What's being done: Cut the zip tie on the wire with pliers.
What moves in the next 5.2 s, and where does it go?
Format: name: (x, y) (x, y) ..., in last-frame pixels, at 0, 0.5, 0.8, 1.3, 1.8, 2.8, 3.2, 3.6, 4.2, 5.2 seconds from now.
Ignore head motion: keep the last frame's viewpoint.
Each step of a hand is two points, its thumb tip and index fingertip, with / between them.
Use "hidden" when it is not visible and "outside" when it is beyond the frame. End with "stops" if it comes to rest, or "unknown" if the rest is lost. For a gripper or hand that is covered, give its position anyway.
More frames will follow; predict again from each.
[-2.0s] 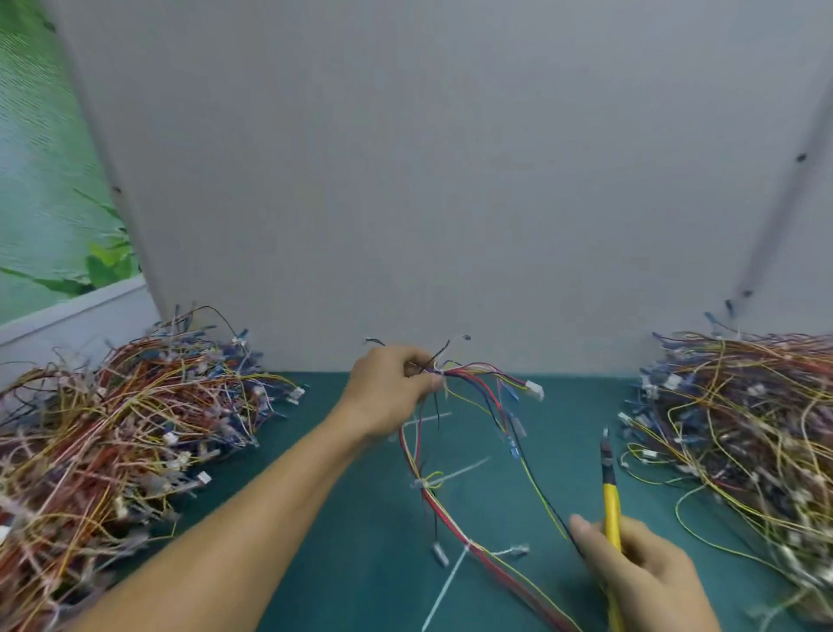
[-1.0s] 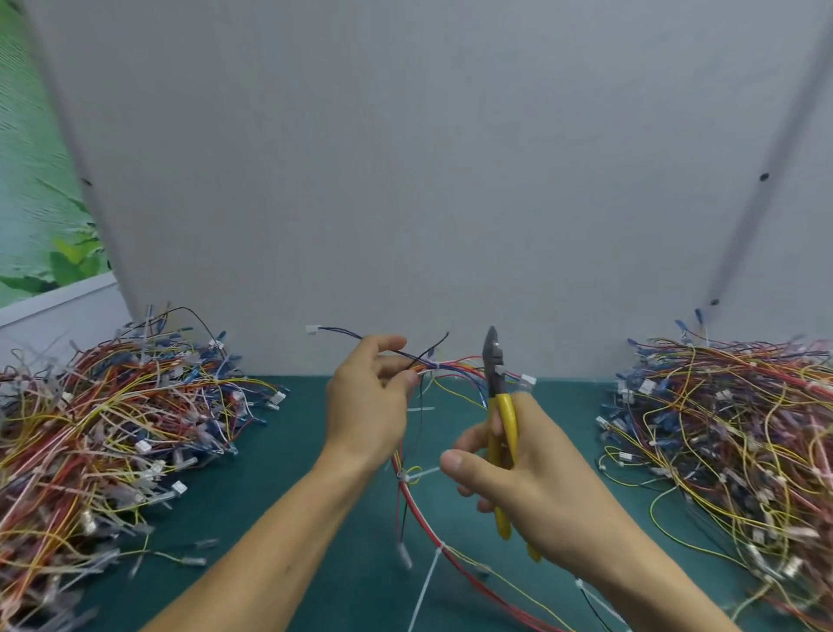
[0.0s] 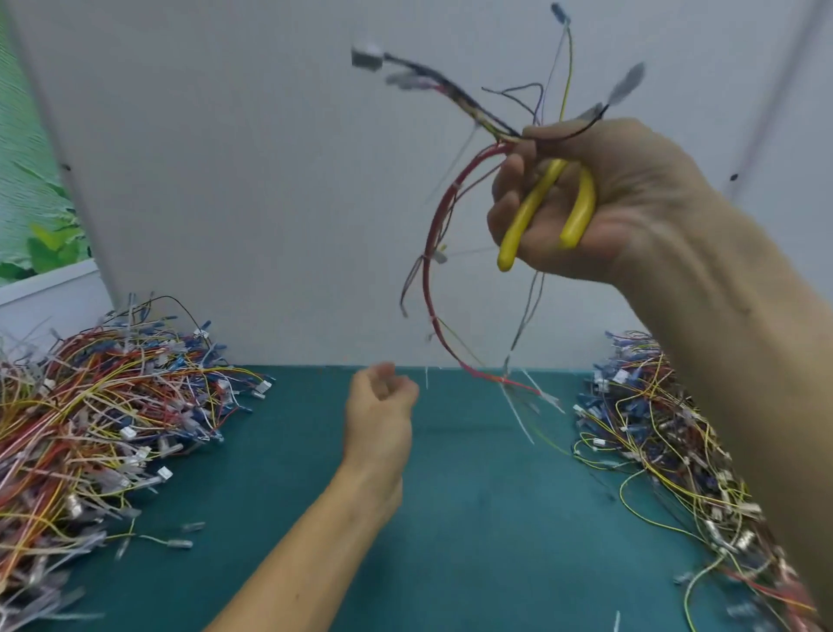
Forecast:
red and yellow wire bundle: (431, 254) (473, 266) (486, 316) (446, 454) (454, 585) (447, 585) (442, 583) (443, 580) (427, 614) (434, 602)
yellow-handled cutting pliers: (562, 176) (647, 207) (642, 275) (551, 357) (545, 503) (583, 499) (582, 494) (590, 495) (561, 483) (576, 499)
left hand: (413, 380)/(397, 358) (377, 335)/(366, 354) (358, 369)/(345, 372) (336, 386)/(339, 401) (302, 507)/(344, 499) (320, 467)/(323, 461) (313, 460)/(320, 456) (315, 457)/(320, 443) (304, 464)/(306, 459) (415, 402)/(417, 400)
right hand: (514, 144)/(532, 143) (596, 198)/(607, 194) (603, 264)/(601, 260) (504, 384)/(490, 359) (523, 528)/(545, 508) (548, 478)/(546, 478) (550, 476)/(546, 475) (550, 474)/(549, 477) (521, 496)/(524, 492) (536, 512)/(546, 502)

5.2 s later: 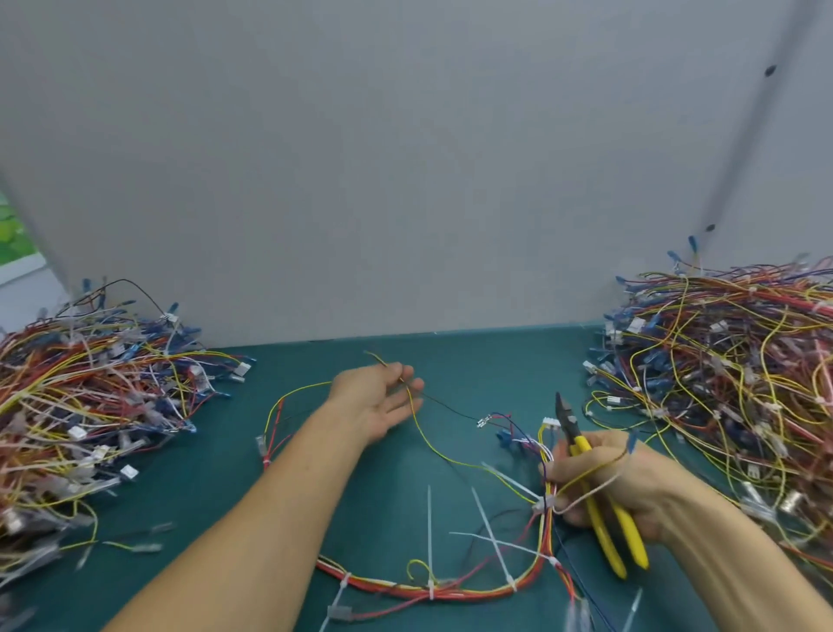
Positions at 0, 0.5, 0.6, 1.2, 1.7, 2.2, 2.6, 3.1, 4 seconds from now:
red and yellow wire bundle: (432, 592) (430, 580) (433, 573) (487, 584) (514, 575) (416, 568) (396, 581) (375, 584) (372, 583)
yellow-handled cutting pliers: (588, 469) (587, 472) (593, 478) (639, 419) (607, 460) (609, 464) (608, 464) (596, 445) (599, 506)
left hand: (403, 373)/(405, 371) (370, 458)/(366, 447) (355, 485)/(348, 487) (488, 573)/(480, 545) (510, 555)/(515, 546) (545, 540)/(556, 533) (542, 494)/(523, 474) (521, 488)/(511, 495) (508, 487)/(495, 468)
right hand: (543, 487)/(554, 475) (545, 471)/(553, 467) (549, 466)/(558, 463) (601, 433)/(592, 417) (582, 481)/(567, 464) (580, 481)/(569, 471) (578, 482)/(568, 470) (551, 452)/(549, 440) (605, 500)/(587, 473)

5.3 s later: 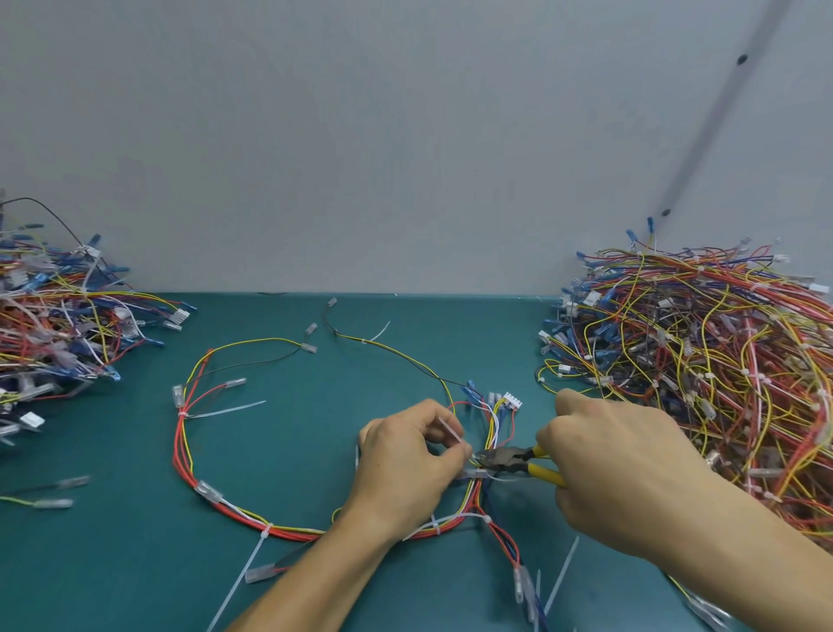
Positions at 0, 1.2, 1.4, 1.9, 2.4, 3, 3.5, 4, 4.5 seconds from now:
red and yellow wire bundle: (323, 536) (323, 534) (321, 534) (323, 534) (377, 536) (384, 535) (478, 487) stops
yellow-handled cutting pliers: (536, 464) (524, 459) (522, 461) (527, 461) (562, 451) (564, 542) (561, 563) (564, 556) (557, 550)
left hand: (470, 445)/(463, 439) (468, 444)/(462, 440) (468, 445)/(462, 438) (467, 442)/(460, 438) (425, 372)/(453, 391) (439, 505)/(461, 480) (479, 521)/(494, 512) (479, 512)/(491, 512) (481, 511)/(486, 512)
right hand: (552, 460)/(559, 451) (524, 447)/(532, 439) (523, 447)/(549, 443) (547, 444)/(551, 444) (560, 462)/(557, 435) (556, 559)/(547, 490) outside/(627, 599) outside/(633, 587) (625, 622)/(624, 583)

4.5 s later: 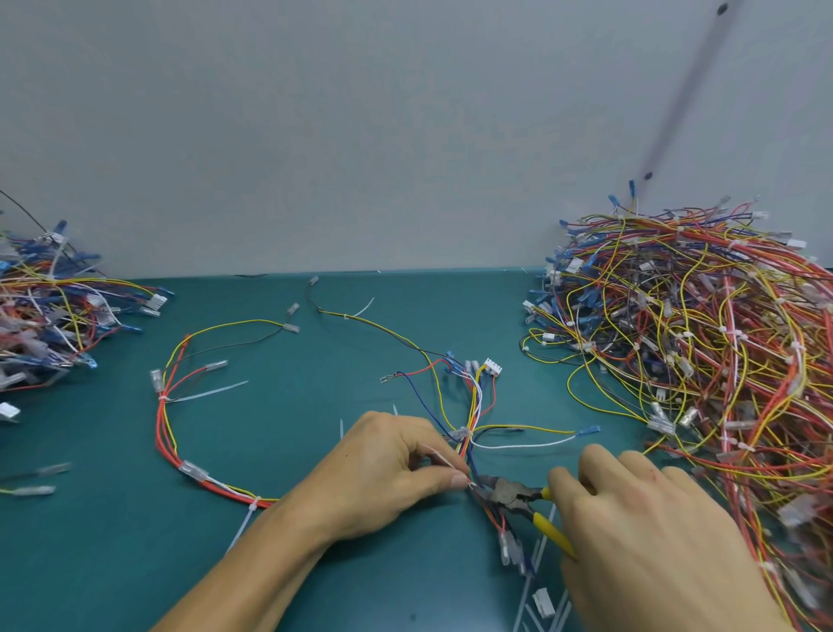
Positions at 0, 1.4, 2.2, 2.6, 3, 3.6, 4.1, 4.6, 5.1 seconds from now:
red and yellow wire bundle: (461, 451) (358, 503) (387, 503) (387, 504) (386, 504) (354, 507) (351, 507) (355, 509) (353, 522)
yellow-handled cutting pliers: (539, 508) (511, 449) (494, 469) (494, 468) (496, 469) (435, 461) (432, 463) (439, 482) (436, 486)
white zip tie tails: hidden (371, 395) (377, 417) (380, 428) (379, 430) (296, 385) (330, 424) (330, 460) (331, 502)
left hand: (464, 476)/(469, 476) (377, 417)/(375, 442) (417, 437)/(421, 448) (420, 437)/(423, 447) (418, 435)/(421, 445) (301, 405)/(317, 401) (360, 446)/(359, 457) (350, 503)/(353, 493) (354, 518)/(345, 522)
right hand: (604, 571)/(601, 534) (516, 453)/(511, 414) (516, 480)/(521, 473) (527, 475)/(531, 461) (524, 474)/(525, 456) (418, 496)/(452, 460) (419, 463)/(436, 440) (427, 484)/(443, 458) (424, 500)/(452, 474)

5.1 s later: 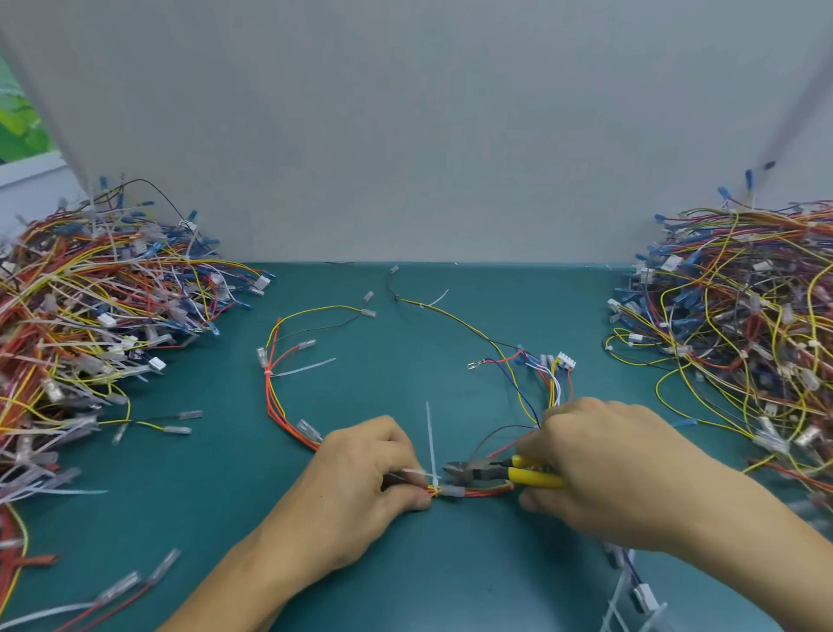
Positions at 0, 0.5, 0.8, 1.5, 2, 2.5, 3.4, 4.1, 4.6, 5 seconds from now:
red and yellow wire bundle: (437, 491) (433, 492) (434, 493) (435, 492) (433, 488) (436, 485) (413, 437) (439, 482) (402, 486) (406, 486)
yellow-handled cutting pliers: (515, 470) (509, 473) (505, 474) (502, 474) (500, 473) (478, 447) (440, 410) (450, 417) (485, 493) (474, 481)
white zip tie tails: (414, 472) (417, 469) (416, 469) (418, 442) (411, 436) (325, 377) (344, 447) (367, 442) stops
left hand: (435, 490)/(426, 492) (433, 492)/(424, 493) (434, 492)/(424, 490) (429, 454)/(431, 465) (429, 451)/(428, 462) (337, 381)/(347, 389) (388, 465)/(381, 419) (394, 449)/(396, 459) stops
right hand: (503, 482)/(531, 462) (508, 483)/(534, 463) (505, 484)/(528, 468) (507, 467)/(516, 463) (516, 460)/(519, 459) (463, 459)/(490, 453) (418, 445)/(426, 441) (441, 436)/(447, 435) (497, 489)/(500, 482) (486, 473)/(499, 473)

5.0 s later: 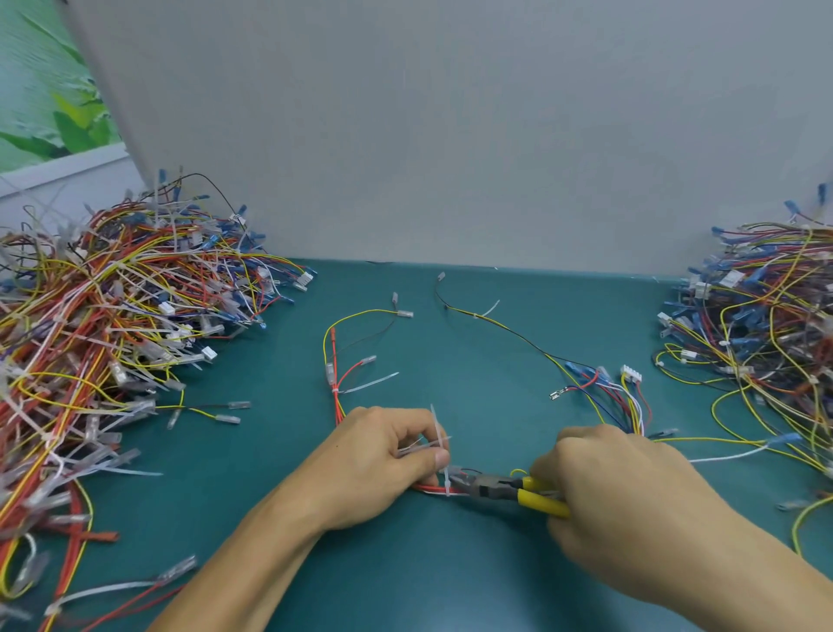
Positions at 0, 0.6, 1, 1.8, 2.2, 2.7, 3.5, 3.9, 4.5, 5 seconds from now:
red and yellow wire bundle: (456, 493) (456, 497) (462, 502) (610, 516) (610, 516) (618, 518) (640, 521) (632, 521) (470, 562) (528, 561)
yellow-handled cutting pliers: (526, 493) (517, 490) (517, 492) (439, 482) (447, 495) (445, 500) (466, 499) (465, 501) (469, 370) (473, 376)
white zip tie tails: (420, 446) (421, 449) (424, 449) (393, 351) (381, 381) (353, 379) (401, 571) stops
left hand: (443, 449)/(442, 461) (445, 451)/(442, 461) (447, 454)/(441, 466) (383, 363)/(388, 360) (337, 367)/(346, 365) (336, 401)/(324, 397) (383, 483)/(393, 463) (350, 405)/(323, 373) (415, 425)/(411, 406) (394, 416)/(404, 437)
right hand: (540, 486)/(552, 487) (547, 482)/(560, 482) (543, 483)/(548, 480) (431, 478)/(440, 463) (450, 511)/(460, 486) (482, 576)/(485, 531) (467, 487)/(465, 467) (462, 495)/(465, 473) (420, 383)/(432, 389) (427, 397)/(438, 390)

